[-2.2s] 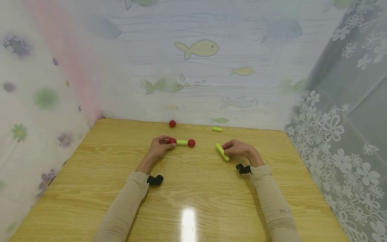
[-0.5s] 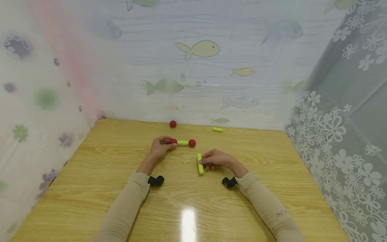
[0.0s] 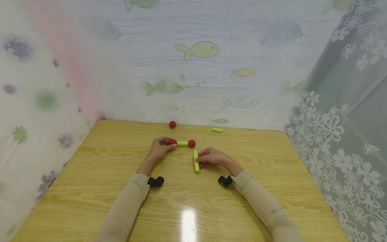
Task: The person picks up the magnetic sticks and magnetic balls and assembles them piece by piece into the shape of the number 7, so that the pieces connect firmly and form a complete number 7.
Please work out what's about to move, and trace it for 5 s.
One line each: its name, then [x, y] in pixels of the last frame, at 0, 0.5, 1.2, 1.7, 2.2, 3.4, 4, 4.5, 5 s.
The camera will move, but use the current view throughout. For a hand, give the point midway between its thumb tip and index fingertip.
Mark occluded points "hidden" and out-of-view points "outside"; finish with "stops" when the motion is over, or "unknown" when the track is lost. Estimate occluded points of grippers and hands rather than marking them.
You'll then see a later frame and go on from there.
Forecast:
long yellow-green magnetic stick: [197, 161] [195, 159] [193, 153] [193, 155] stops
right hand: [195, 161] [193, 158] [189, 151] [191, 153] [191, 155] stops

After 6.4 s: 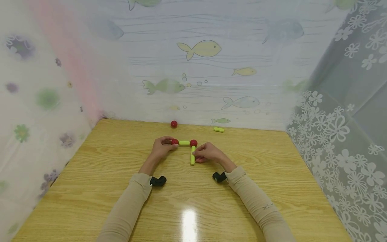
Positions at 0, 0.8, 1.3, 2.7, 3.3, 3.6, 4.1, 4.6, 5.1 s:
short yellow-green magnetic stick: [219, 129] [219, 129] [219, 129] [219, 131] [219, 130] [219, 128] [221, 126] [222, 124] [213, 134]
left hand: [175, 142] [175, 144] [175, 144] [175, 144] [175, 142] [175, 139] [175, 137] [175, 132] [175, 136]
right hand: [192, 154] [198, 151] [211, 138] [220, 131] [219, 130] [219, 128] [220, 127] [220, 127] [212, 135]

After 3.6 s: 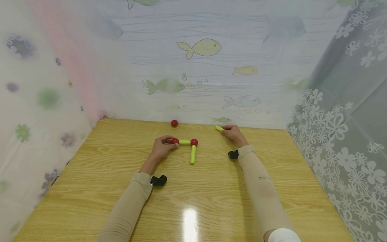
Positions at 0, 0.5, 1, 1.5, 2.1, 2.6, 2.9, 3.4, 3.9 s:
short yellow-green magnetic stick: [220, 128] [221, 126] [222, 124] [213, 135] [197, 149] [190, 162] [190, 166] stops
right hand: [220, 129] [220, 127] [220, 127] [212, 136] [196, 151] [189, 163] [189, 168] stops

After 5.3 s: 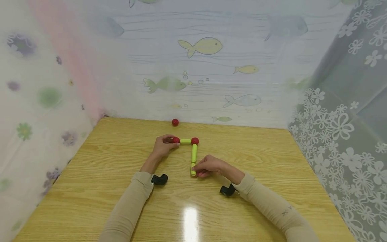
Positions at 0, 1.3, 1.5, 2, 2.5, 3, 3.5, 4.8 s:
short yellow-green magnetic stick: [193, 170] [197, 175] [197, 175] [198, 173] [198, 174] [199, 174] [200, 173] [198, 177]

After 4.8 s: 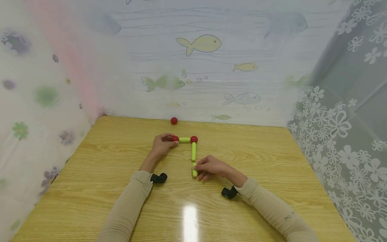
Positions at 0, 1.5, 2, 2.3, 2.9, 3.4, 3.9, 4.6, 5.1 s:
short yellow-green magnetic stick: [195, 170] [194, 167] [194, 166] [192, 165] [189, 165] stops
left hand: [175, 139] [175, 139] [175, 139] [175, 140] [175, 139] [175, 141] [175, 141] [173, 139] [169, 127]
right hand: [193, 170] [192, 167] [192, 165] [190, 165] [187, 164] stops

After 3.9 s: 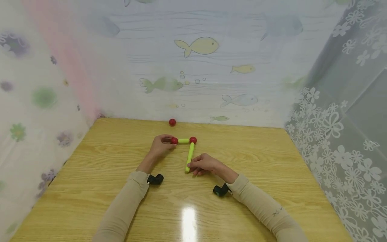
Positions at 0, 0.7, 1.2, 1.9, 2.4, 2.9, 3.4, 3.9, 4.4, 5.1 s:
short yellow-green magnetic stick: [188, 166] [188, 166] [187, 164] [186, 161] stops
red magnetic ball: [172, 122] [172, 122] [172, 122] [172, 122] [173, 118] [176, 120] [172, 120] [169, 119] [167, 132] [172, 152]
left hand: [173, 141] [172, 140] [167, 127] [168, 116] [172, 117] [174, 120] [171, 120] [168, 120] [168, 132] [172, 151]

